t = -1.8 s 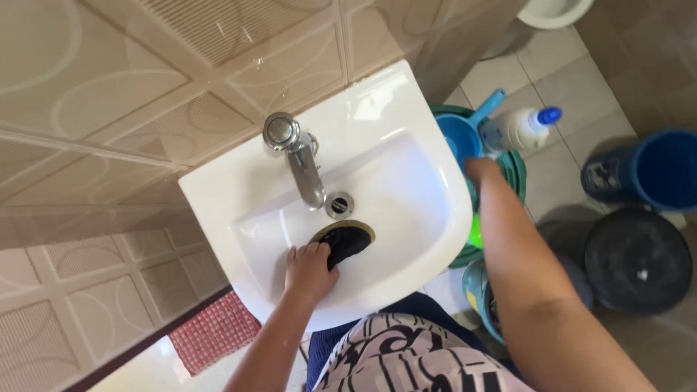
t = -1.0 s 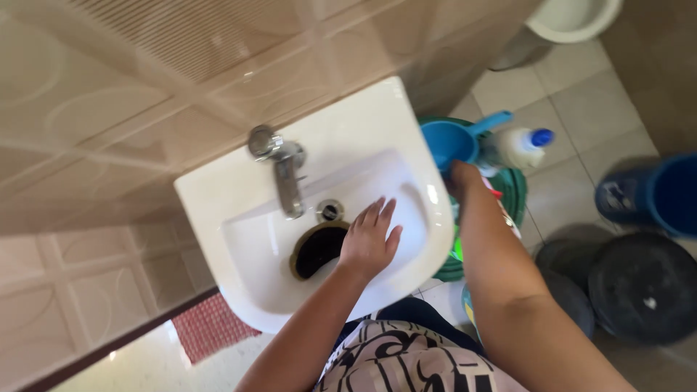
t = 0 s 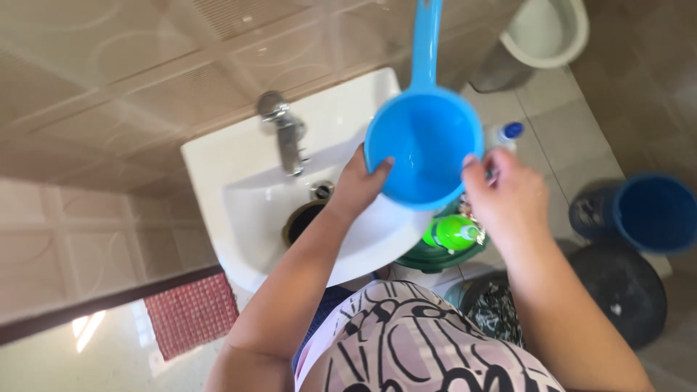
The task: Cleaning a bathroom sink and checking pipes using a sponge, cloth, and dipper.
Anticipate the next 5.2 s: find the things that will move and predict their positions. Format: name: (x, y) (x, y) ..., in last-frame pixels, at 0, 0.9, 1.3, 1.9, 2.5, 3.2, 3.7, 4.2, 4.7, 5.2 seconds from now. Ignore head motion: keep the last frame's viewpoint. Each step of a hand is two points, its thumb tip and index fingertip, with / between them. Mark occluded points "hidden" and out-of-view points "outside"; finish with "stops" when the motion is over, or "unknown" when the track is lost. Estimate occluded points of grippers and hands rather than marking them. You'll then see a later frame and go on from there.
blue plastic dipper: (424, 149) (329, 211) (328, 208) (325, 214) (310, 199) (310, 186) (308, 189) (312, 186) stops
chrome faucet knob: (271, 106) (266, 117) (263, 126) (254, 106) (254, 106) (254, 106) (254, 106) (254, 106) (254, 106) (256, 99)
left hand: (389, 160)/(377, 143) (288, 200)/(290, 207) (291, 198)/(293, 202) (294, 190)/(292, 189) (283, 191)/(288, 182) (283, 186)/(280, 191) (288, 195)/(289, 183) (293, 202)/(287, 182) (283, 206)/(282, 174) (287, 204)/(284, 175)
right hand: (468, 159)/(480, 169) (266, 120)/(293, 98) (278, 148)/(264, 112) (377, 185)/(342, 165) (336, 222)/(352, 218) (336, 218)/(353, 216) (334, 221)/(349, 217) (333, 219)/(352, 219) (328, 217)/(346, 202) (278, 127)/(256, 104)

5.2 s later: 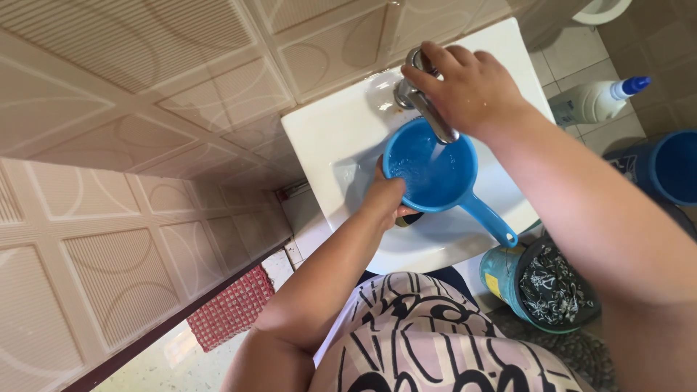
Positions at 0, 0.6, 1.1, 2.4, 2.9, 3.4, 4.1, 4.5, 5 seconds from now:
blue plastic dipper: (429, 166) (430, 163) (423, 167) (504, 29) (502, 13) (502, 16) (515, 25) (509, 47) (517, 52)
left hand: (401, 184)/(388, 151) (403, 184)/(389, 150) (403, 186)/(384, 153) (430, 74)/(388, 42) (431, 78)/(399, 39) (440, 122)/(441, 103) (418, 101)/(414, 93) (418, 87)/(426, 88) (429, 95)/(442, 103)
right hand: (431, 97)/(410, 68) (432, 74)/(406, 52) (403, 61)/(446, 36) (499, 111)/(499, 122) (501, 102)/(506, 116) (500, 111)/(508, 128) (505, 122)/(517, 134) (506, 140)/(517, 150) (515, 146)/(533, 157)

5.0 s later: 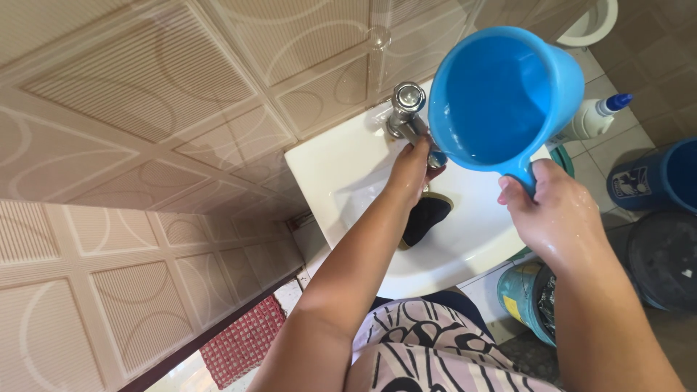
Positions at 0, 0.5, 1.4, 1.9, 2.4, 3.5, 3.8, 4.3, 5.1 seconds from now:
blue plastic dipper: (499, 99) (511, 112) (500, 61) (493, 71) (498, 93) (463, 88) (410, 103) (479, 98) (424, 205)
left hand: (424, 133)/(437, 139) (443, 155)/(406, 137) (425, 101)/(405, 82) (426, 119)/(409, 93) (386, 172)/(372, 145) (397, 151)/(388, 124) (373, 174)/(367, 141) (308, 193)/(300, 180) (391, 201)/(385, 172)
right hand: (504, 183)/(523, 193) (519, 191)/(529, 200) (508, 140)/(510, 156) (497, 157)/(514, 160) (505, 185)/(521, 190) (465, 190)/(483, 190) (423, 208)/(436, 201) (483, 199)/(500, 202) (470, 215)/(483, 226)

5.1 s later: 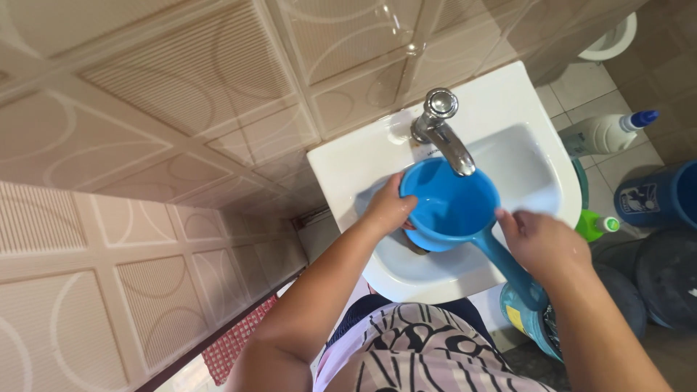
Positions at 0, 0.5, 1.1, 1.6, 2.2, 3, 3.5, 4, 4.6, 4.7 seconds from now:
blue plastic dipper: (449, 203) (441, 192) (443, 185) (459, 190) (467, 213) (505, 195) (566, 101) (554, 111) (547, 117) (539, 112)
chrome faucet knob: (441, 103) (438, 105) (434, 101) (445, 108) (475, 114) stops
left hand: (415, 198)/(408, 170) (413, 183)/(404, 165) (416, 183)/(408, 171) (427, 193)/(414, 169) (438, 222)/(419, 194) (447, 198)/(444, 184) (459, 158)/(454, 176) (450, 198)/(449, 198) (464, 185)/(462, 185) (454, 181)/(456, 183)
right hand: (496, 213)/(507, 225) (424, 119)/(461, 116) (420, 121)/(454, 100) (443, 134)/(440, 85) (498, 130)/(507, 99) (548, 233)/(537, 251) (539, 162)/(535, 166) (505, 191)/(494, 179) (479, 170)/(484, 155) (492, 168)/(495, 154)

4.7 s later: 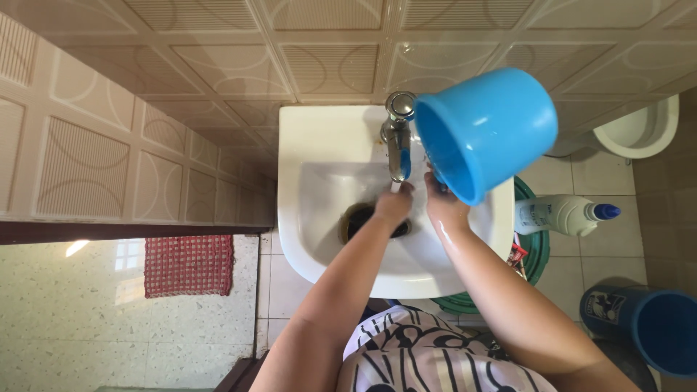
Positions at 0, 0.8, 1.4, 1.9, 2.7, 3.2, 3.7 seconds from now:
blue plastic dipper: (482, 133) (388, 213) (376, 209) (377, 215) (382, 204) stops
chrome faucet knob: (402, 105) (402, 105) (402, 105) (402, 105) (402, 105) (381, 102) (382, 97)
left hand: (408, 186)/(411, 191) (366, 163)/(366, 162) (348, 186)/(339, 189) (351, 191)/(343, 195) (353, 184)/(348, 188) (353, 189)/(352, 186) (354, 192)/(353, 188)
right hand: (428, 174)/(435, 162) (420, 257)/(435, 259) (451, 149)/(472, 124) (438, 149)/(452, 120) (411, 217)/(420, 218) (394, 134)/(371, 104) (398, 116)/(373, 101)

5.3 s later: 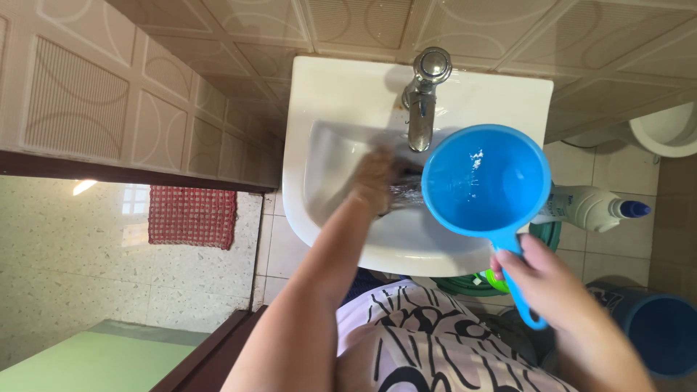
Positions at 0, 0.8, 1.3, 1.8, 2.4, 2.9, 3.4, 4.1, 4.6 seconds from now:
blue plastic dipper: (486, 181) (492, 192) (410, 202) (354, 174) (373, 182) (386, 209) (441, 222) (540, 183) (502, 177)
left hand: (396, 195)/(400, 166) (374, 184)/(373, 156) (339, 185)/(342, 155) (333, 168)/(313, 132) (327, 204)/(329, 178) (347, 219)/(357, 210) (397, 240)/(410, 237) (461, 190)/(473, 163) (405, 185)/(414, 158)
right hand: (501, 254)/(506, 254) (513, 260)/(503, 252) (445, 264)/(451, 257) (386, 257)/(391, 242) (355, 264)/(365, 253) (348, 299)/(370, 287) (390, 299)/(412, 292) (465, 248)/(480, 250) (440, 251)/(453, 251)

